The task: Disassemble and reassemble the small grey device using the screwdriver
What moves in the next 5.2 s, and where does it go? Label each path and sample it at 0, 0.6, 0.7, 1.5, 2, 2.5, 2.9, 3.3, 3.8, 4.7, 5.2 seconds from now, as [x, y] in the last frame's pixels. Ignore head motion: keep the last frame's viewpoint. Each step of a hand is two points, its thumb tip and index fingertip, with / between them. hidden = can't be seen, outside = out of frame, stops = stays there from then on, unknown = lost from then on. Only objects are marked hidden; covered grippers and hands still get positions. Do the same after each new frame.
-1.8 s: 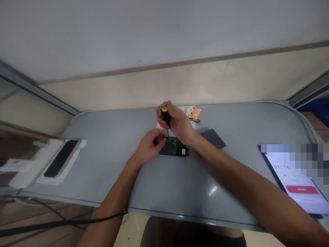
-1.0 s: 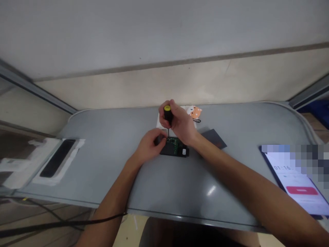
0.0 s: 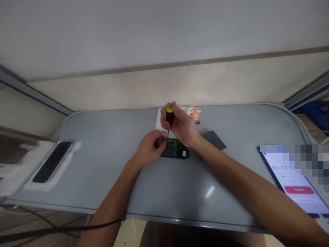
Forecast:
black and yellow screwdriver: [169, 119] [171, 118] [172, 117] [172, 118] [172, 118] [174, 115] [205, 91] hidden [275, 106] [206, 134] [201, 135]
green circuit board: [177, 148] [177, 148] [177, 148] [177, 148] [177, 148] [177, 148] [177, 148] [177, 148] [178, 146] [175, 171] [177, 168]
grey device cover: [213, 141] [213, 141] [213, 141] [213, 141] [213, 141] [213, 141] [213, 141] [213, 141] [213, 141] [202, 145] [194, 145]
left hand: [164, 142]/[166, 141] [165, 142]/[167, 141] [165, 143]/[167, 141] [165, 143]/[167, 141] [165, 142]/[167, 141] [166, 141]/[169, 139] [167, 133]/[168, 132] [180, 123]/[179, 124] [183, 156]/[183, 136] [179, 187]/[188, 166] [162, 143]/[168, 138]
right hand: [178, 95]/[167, 117] [180, 92]/[169, 116] [181, 92]/[170, 116] [181, 93]/[171, 116] [182, 92]/[172, 115] [186, 88]/[173, 113] [234, 45]/[205, 85] unknown

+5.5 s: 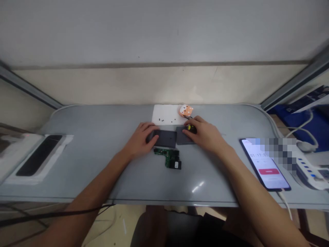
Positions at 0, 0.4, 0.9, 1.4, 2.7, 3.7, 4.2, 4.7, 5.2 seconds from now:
left hand: [156, 135]/[160, 131] [154, 134]/[158, 131] [154, 132]/[156, 127] [153, 133]/[155, 127] [153, 136]/[155, 128] [150, 136]/[154, 129] [152, 137]/[155, 124] [151, 138]/[152, 125] [150, 135]/[150, 122]

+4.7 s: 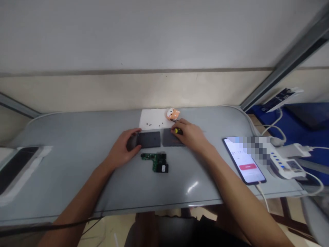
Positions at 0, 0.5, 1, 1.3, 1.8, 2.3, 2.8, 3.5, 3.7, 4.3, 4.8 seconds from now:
black and yellow screwdriver: [180, 131] [180, 132] [185, 128] [184, 128] [181, 132] [181, 135] [178, 135] [179, 134] [179, 135] [178, 135] [175, 138]
left hand: [140, 145]/[141, 131] [139, 142]/[138, 129] [141, 141]/[140, 131] [140, 139]/[140, 131] [138, 139]/[139, 132] [142, 144]/[145, 134] [141, 143]/[144, 133] [139, 140]/[142, 131] [137, 139]/[142, 133] [140, 145]/[133, 152] [141, 146]/[132, 153]
right hand: [175, 133]/[174, 133] [177, 130]/[174, 130] [182, 126]/[180, 126] [181, 126]/[180, 128] [173, 132]/[175, 131] [174, 139]/[171, 137] [174, 137]/[171, 136] [175, 135]/[171, 135] [175, 136]/[171, 136] [175, 136]/[171, 135] [173, 138]/[167, 137]

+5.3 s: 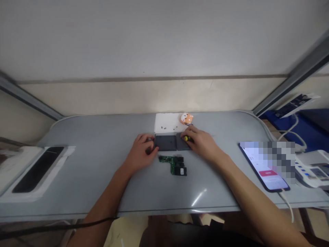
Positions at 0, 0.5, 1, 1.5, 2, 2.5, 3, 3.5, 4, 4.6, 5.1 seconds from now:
black and yellow screwdriver: [190, 139] [190, 139] [190, 139] [190, 138] [191, 138] [190, 138] [191, 139] [190, 138] [194, 137] [190, 160] [181, 146]
green circuit board: [176, 165] [176, 165] [176, 165] [176, 165] [176, 165] [176, 165] [176, 165] [176, 165] [176, 165] [175, 153] [169, 142]
grey device cover: [186, 141] [187, 142] [187, 142] [188, 142] [188, 142] [188, 142] [188, 142] [188, 142] [191, 141] [195, 142] [195, 142]
left hand: [156, 148]/[149, 154] [157, 147]/[150, 154] [158, 147]/[150, 154] [148, 138]/[148, 142] [145, 138]/[137, 122] [144, 138]/[135, 120] [142, 145]/[142, 122] [139, 134]/[140, 150] [150, 140]/[148, 129] [154, 141]/[155, 133] [152, 145]/[156, 135]
right hand: [187, 140]/[182, 138] [188, 139]/[182, 137] [190, 139]/[183, 137] [190, 140]/[183, 137] [191, 140]/[183, 137] [190, 140]/[183, 137] [191, 140]/[184, 137] [190, 139]/[183, 137] [193, 139]/[186, 137] [179, 165]/[175, 155] [174, 148]/[170, 142]

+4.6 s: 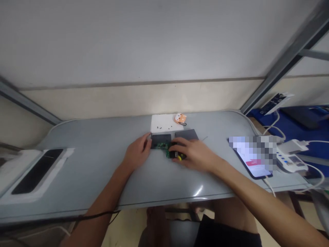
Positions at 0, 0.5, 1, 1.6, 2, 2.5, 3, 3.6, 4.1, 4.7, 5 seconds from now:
black and yellow screwdriver: [184, 155] [175, 143] [175, 144] [192, 119] [189, 123] [189, 123] [190, 123] [187, 126] stops
green circuit board: [170, 150] [164, 140] [165, 142] stops
left hand: [150, 140]/[151, 133] [148, 144]/[152, 135] [149, 143]/[152, 136] [168, 145]/[169, 131] [170, 147]/[169, 132] [170, 147]/[169, 133] [170, 147]/[170, 134] [161, 137]/[161, 137] stops
right hand: [174, 159]/[170, 151] [169, 145]/[165, 140] [169, 147]/[166, 142] [197, 105]/[188, 116] [185, 114]/[184, 123] [187, 114]/[186, 123] [189, 113]/[187, 123] [184, 117]/[183, 127] stops

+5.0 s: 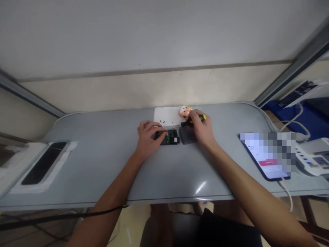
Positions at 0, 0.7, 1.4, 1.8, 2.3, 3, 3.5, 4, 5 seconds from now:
black and yellow screwdriver: [193, 121] [192, 123] [191, 122] [190, 123] [189, 124] [181, 116] [179, 115] [184, 113] [188, 116]
left hand: [164, 131]/[165, 132] [173, 139]/[171, 131] [174, 143]/[174, 128] [174, 142]/[174, 129] [175, 142]/[174, 132] [175, 142]/[172, 138] stops
right hand: [190, 110]/[188, 122] [185, 116]/[192, 119] [183, 115]/[191, 119] [180, 118]/[188, 120] [179, 120]/[187, 121] [171, 113]/[178, 115] [170, 111]/[178, 115] [178, 104]/[179, 110] [188, 97]/[187, 110]

